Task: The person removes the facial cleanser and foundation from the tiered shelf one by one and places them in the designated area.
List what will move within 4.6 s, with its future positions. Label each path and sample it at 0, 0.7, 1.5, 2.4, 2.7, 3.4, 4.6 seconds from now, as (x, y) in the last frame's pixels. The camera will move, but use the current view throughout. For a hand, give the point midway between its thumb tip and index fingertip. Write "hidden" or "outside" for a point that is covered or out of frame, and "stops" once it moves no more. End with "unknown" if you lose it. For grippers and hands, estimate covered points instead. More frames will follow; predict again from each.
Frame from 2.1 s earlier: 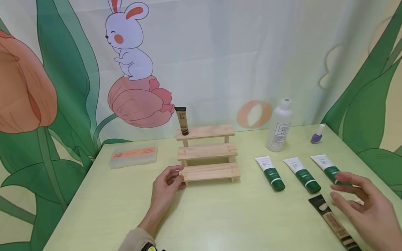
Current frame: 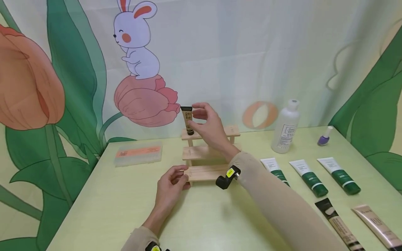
small tan foundation tube with black cap: (188, 121) (195, 118) (229, 110) (277, 124) (289, 135) (291, 139) (294, 149)
right hand: (191, 115) (195, 115) (226, 108) (271, 122) (282, 130) (284, 134) (287, 143)

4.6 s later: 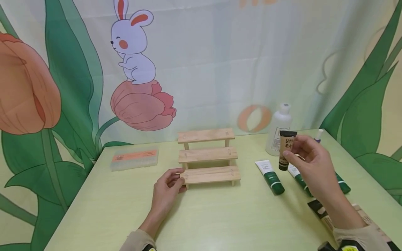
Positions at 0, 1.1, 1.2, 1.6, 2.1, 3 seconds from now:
small tan foundation tube with black cap: (286, 150) (295, 198) (294, 202) (292, 216) (292, 222) (294, 222)
right hand: (279, 144) (285, 185) (285, 188) (282, 195) (279, 200) (284, 192)

